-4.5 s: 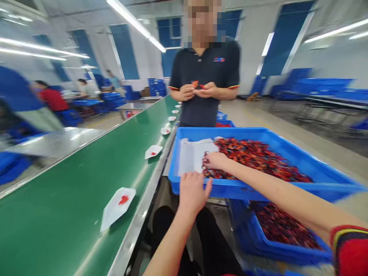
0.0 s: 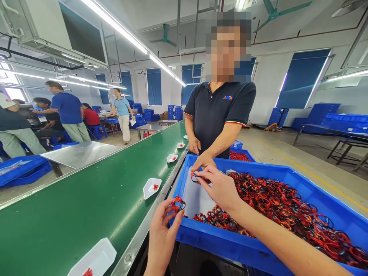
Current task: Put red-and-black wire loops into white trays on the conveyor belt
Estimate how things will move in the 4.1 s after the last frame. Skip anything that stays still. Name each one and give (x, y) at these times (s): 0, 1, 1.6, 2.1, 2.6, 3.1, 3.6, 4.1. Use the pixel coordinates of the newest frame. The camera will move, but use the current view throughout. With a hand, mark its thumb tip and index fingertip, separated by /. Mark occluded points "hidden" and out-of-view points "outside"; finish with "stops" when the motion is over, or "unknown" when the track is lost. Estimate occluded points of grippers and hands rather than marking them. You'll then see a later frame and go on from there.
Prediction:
red-and-black wire loop: (178, 205) (165, 234) (149, 269) hidden hidden hidden hidden hidden
red-and-black wire loop: (195, 177) (177, 223) (169, 253) (162, 271) outside outside outside outside
left hand: (182, 211)/(175, 200) (167, 214)/(170, 210) (163, 230)/(166, 223) outside unknown
right hand: (198, 178)/(196, 175) (182, 218)/(179, 220) (173, 242)/(167, 241) (161, 267)/(154, 270) outside outside outside outside

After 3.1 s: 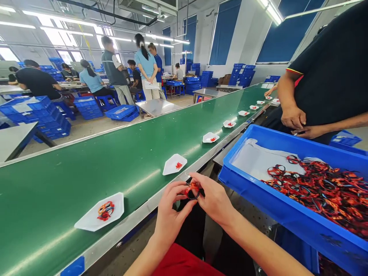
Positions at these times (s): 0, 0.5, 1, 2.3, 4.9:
red-and-black wire loop: (193, 189) (187, 193) (183, 194) hidden hidden
left hand: (194, 201)/(192, 189) (182, 201)/(186, 198) (183, 200)/(181, 197) (323, 213)/(323, 205) unknown
right hand: (197, 187)/(190, 175) (189, 190)/(183, 178) (188, 190)/(185, 180) outside (255, 151)/(255, 152)

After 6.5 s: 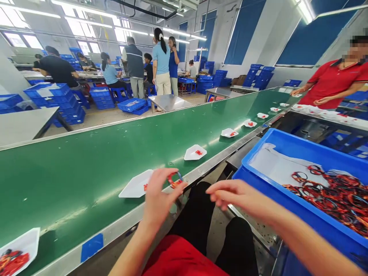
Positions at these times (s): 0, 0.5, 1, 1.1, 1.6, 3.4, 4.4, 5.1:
red-and-black wire loop: (175, 179) (161, 181) (143, 184) (138, 185) (138, 185) hidden hidden hidden
red-and-black wire loop: hidden hidden (320, 156) (298, 161) (216, 185) hidden hidden (110, 202)
red-and-black wire loop: hidden hidden hidden hidden hidden (321, 159) (257, 151) (215, 156)
right hand: (218, 192)/(212, 193) (291, 176)/(288, 172) (286, 161)/(277, 159) (266, 166)/(257, 163) (217, 184)/(213, 186) (296, 163)/(288, 153) (282, 163)/(279, 160) (275, 174)/(270, 170)

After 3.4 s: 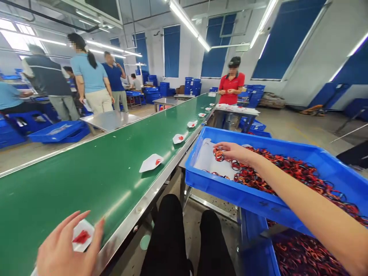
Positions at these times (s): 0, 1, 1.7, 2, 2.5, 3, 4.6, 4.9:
red-and-black wire loop: (219, 154) (176, 164) (149, 179) (132, 182) outside stops
red-and-black wire loop: hidden hidden (214, 170) (214, 169) (204, 158) (188, 181) (136, 177) (136, 180)
left hand: (102, 222)/(91, 210) (169, 161)/(178, 164) (148, 174)/(155, 177) (130, 176)/(137, 176) (151, 183)/(144, 176) (187, 188)/(184, 176) (135, 178)/(137, 175) (139, 180)/(141, 177)
right hand: (218, 155)/(213, 148) (212, 158)/(211, 155) (212, 168)/(209, 165) (212, 167)/(209, 165) (209, 155)/(205, 151) (191, 173)/(185, 167) (216, 173)/(219, 179) unknown

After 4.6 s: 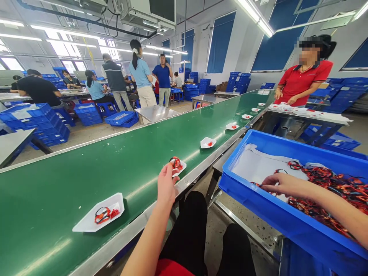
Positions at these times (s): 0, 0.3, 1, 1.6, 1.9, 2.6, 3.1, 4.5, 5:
red-and-black wire loop: (175, 163) (174, 166) (196, 181) (201, 188) (256, 225) hidden hidden hidden hidden
left hand: (174, 164)/(176, 162) (177, 167)/(179, 165) (200, 183)/(204, 181) (210, 192)/(217, 198) (234, 212)/(243, 213) (275, 263)/(279, 263) outside outside outside/(216, 274)

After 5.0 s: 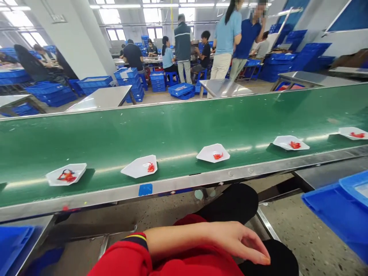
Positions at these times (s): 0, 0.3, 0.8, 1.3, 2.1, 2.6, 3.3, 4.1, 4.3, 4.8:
red-and-black wire loop: hidden hidden (258, 170) (202, 186) (98, 164) (28, 203) stops
red-and-black wire loop: hidden hidden (255, 183) (214, 193) (199, 198) (199, 200) (190, 201) (168, 182) (166, 180) (114, 166)
red-and-black wire loop: hidden hidden (250, 188) (208, 200) (193, 206) (194, 207) (193, 209) (187, 209) (187, 210) (190, 208)
left hand: (270, 266)/(273, 262) (270, 257)/(271, 254) (234, 186)/(228, 161) (197, 194)/(193, 183) (109, 164)/(106, 162) (93, 166)/(92, 161) (198, 216)/(200, 197) (162, 176)/(172, 179) (161, 176)/(171, 179) (119, 165)/(111, 164)

